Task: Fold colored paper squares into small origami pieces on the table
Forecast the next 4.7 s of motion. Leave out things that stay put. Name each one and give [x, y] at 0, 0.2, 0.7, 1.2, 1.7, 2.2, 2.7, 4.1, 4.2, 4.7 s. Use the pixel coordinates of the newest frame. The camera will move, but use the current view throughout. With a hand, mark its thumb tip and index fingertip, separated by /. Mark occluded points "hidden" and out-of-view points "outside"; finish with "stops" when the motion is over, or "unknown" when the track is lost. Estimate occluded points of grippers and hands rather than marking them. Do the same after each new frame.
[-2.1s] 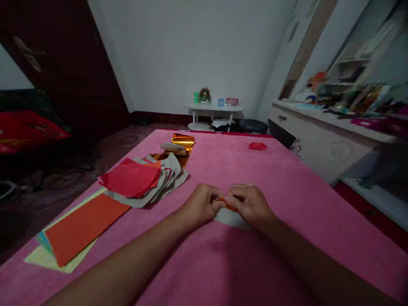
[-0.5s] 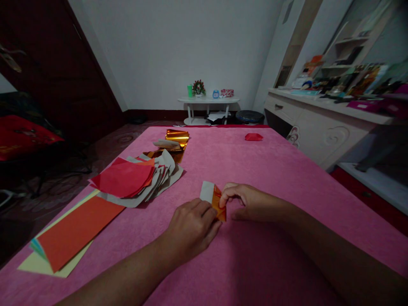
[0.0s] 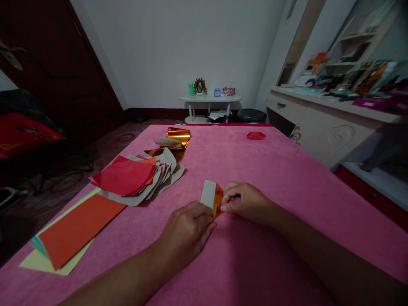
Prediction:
gold foil origami paper: [212, 198] [211, 198] [212, 198] [212, 198] [212, 195] [212, 193] [212, 213] [210, 205] stops
left hand: [213, 224]/[218, 223] [214, 225]/[217, 225] [217, 227]/[219, 225] [218, 227]/[220, 226] [217, 223]/[222, 219] [202, 201]/[210, 203] [197, 205]/[213, 198] [211, 223]/[218, 220] [211, 224]/[217, 221] [215, 216]/[216, 219]
right hand: [222, 207]/[224, 209] [224, 206]/[224, 208] [225, 205]/[224, 208] [229, 206]/[226, 205] [225, 204]/[220, 207] [217, 213]/[214, 217] [223, 209]/[218, 217] [220, 214]/[220, 213] stops

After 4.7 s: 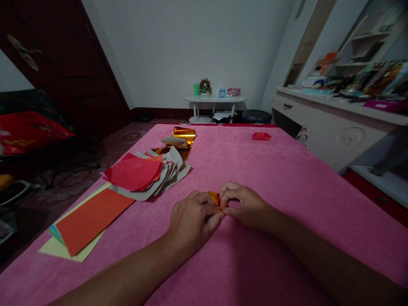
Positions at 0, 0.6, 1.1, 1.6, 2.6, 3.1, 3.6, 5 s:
gold foil origami paper: [215, 201] [216, 204] [209, 205] [213, 202] [210, 201] [211, 199] [212, 198] [217, 199]
left hand: [221, 214]/[221, 216] [213, 218]/[219, 221] [196, 201]/[210, 201] [205, 219]/[213, 209] [209, 222]/[212, 209] [203, 209]/[209, 210] [193, 210]/[202, 208] [210, 204]/[210, 206]
right hand: [226, 209]/[224, 212] [233, 209]/[225, 214] [223, 215]/[221, 224] [232, 201]/[222, 204] [219, 206]/[214, 208] [217, 208]/[216, 214] [218, 210]/[219, 215] [228, 187]/[223, 187]

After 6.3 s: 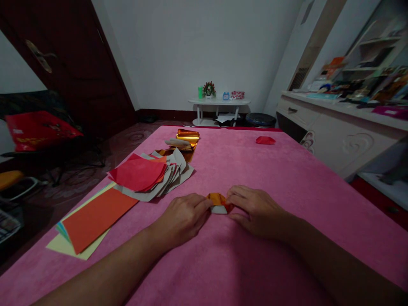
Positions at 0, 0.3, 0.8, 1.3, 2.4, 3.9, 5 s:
gold foil origami paper: [219, 203] [217, 204] [215, 202] [214, 202] [214, 197] [210, 200] [210, 202]
left hand: [208, 212]/[216, 205] [208, 214]/[212, 213] [205, 200]/[201, 205] [206, 202]/[201, 202] [218, 198]/[216, 199] [222, 202]/[222, 206] [223, 203]/[222, 210]
right hand: [234, 212]/[230, 209] [233, 207]/[228, 212] [228, 201]/[230, 207] [227, 202]/[232, 204] [225, 198]/[225, 199] [223, 202]/[223, 203] [223, 201]/[224, 204]

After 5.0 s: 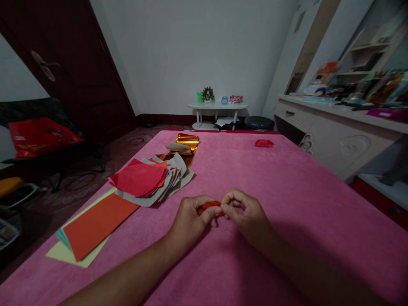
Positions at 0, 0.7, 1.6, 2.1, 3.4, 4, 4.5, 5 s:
gold foil origami paper: [210, 207] [218, 198] [220, 193] [217, 195] [218, 198] [213, 201] [217, 201] [217, 200]
left hand: [223, 207]/[223, 214] [215, 195]/[212, 196] [209, 196]/[211, 191] [211, 199]/[212, 194] [219, 206]/[217, 199] [215, 205]/[222, 195] [209, 200]/[208, 204] [210, 198]/[205, 207]
right hand: [223, 205]/[225, 208] [229, 197]/[233, 206] [234, 191]/[231, 192] [224, 200]/[227, 194] [225, 203]/[225, 201] [221, 204]/[225, 203] [222, 197]/[225, 198] [223, 192]/[226, 205]

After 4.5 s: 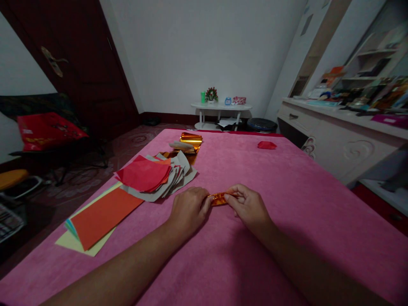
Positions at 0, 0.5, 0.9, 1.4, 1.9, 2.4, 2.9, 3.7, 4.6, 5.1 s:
gold foil origami paper: [220, 199] [219, 198] [220, 203] [223, 203] [219, 198] [218, 197] [221, 192] [272, 149] stops
red paper sheet: [143, 173] [143, 173] [143, 173] [143, 173] [143, 173] [143, 173] [143, 173] [143, 173] [143, 173] [153, 172]
left hand: [212, 198]/[210, 201] [213, 196]/[208, 205] [214, 193]/[208, 206] [216, 194]/[210, 213] [211, 190]/[210, 208] [212, 189]/[217, 205] [212, 190]/[204, 207] [218, 197]/[209, 212] [197, 185]/[194, 192] [139, 192]/[148, 189]
right hand: [225, 195]/[227, 196] [225, 190]/[228, 203] [224, 193]/[228, 211] [227, 189]/[232, 209] [228, 191]/[229, 208] [227, 192]/[228, 207] [233, 187]/[230, 196] [281, 150]/[281, 147] [213, 190]/[212, 181] [213, 190]/[211, 190]

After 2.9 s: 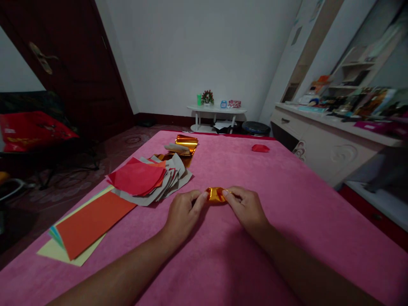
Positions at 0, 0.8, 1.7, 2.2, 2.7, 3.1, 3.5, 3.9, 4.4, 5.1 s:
gold foil origami paper: [216, 196] [265, 152] stops
red paper sheet: [136, 177] [136, 177] [136, 177] [148, 175] [146, 178] [195, 187] [204, 201] [209, 192] [206, 180] [205, 197]
left hand: [207, 193]/[199, 211] [213, 200]/[204, 216] [192, 188]/[189, 196] [132, 196]/[142, 192] [137, 167]/[142, 168] [171, 159]/[171, 169] [183, 173]/[180, 170] [188, 176]/[192, 169] [195, 191]/[195, 185] [184, 195]/[198, 197]
right hand: [227, 191]/[225, 199] [274, 153]/[274, 150] [208, 193]/[207, 185] [208, 194]/[206, 193] [208, 194]/[206, 194] [218, 188]/[209, 172] [217, 182]/[222, 165] [222, 178]/[231, 161] [222, 181]/[224, 169] [227, 201]/[211, 206]

